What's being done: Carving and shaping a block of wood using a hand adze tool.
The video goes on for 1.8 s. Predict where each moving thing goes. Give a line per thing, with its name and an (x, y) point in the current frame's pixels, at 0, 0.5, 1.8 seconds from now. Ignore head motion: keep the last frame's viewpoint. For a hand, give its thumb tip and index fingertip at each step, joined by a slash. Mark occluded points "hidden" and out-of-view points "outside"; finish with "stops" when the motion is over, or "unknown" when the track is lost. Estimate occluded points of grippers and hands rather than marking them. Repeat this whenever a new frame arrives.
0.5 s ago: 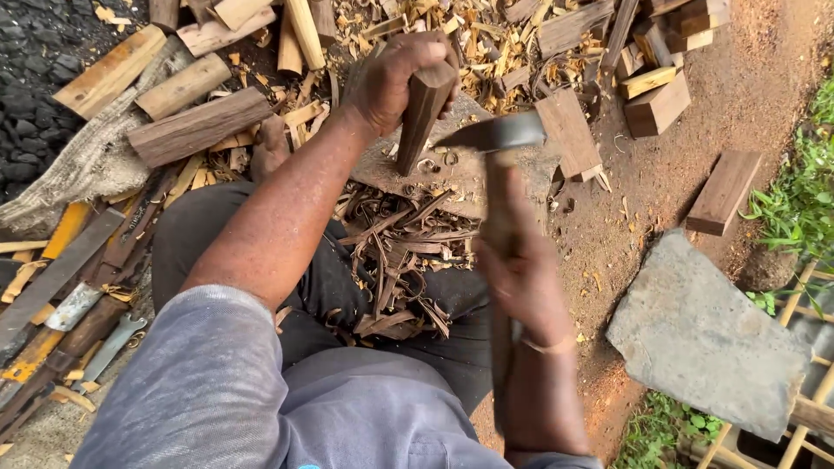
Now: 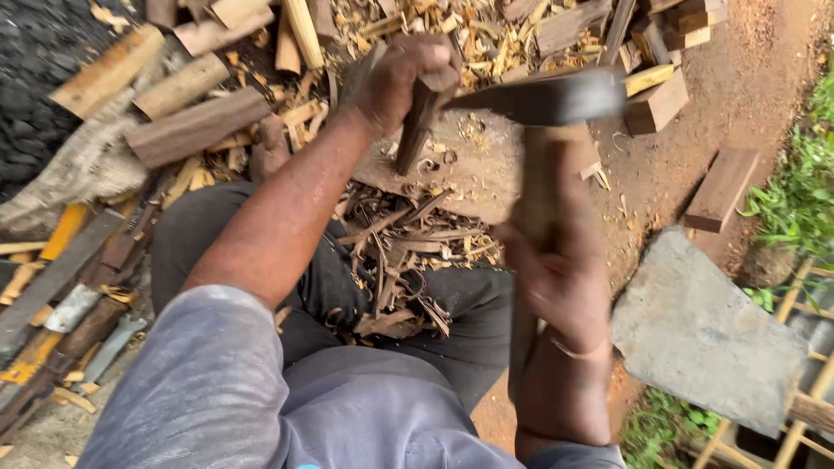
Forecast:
hand adze with wooden handle: (545, 189) (522, 184) (478, 194)
right hand: (515, 235)/(584, 159) (496, 233)/(551, 151) (472, 246)/(492, 175)

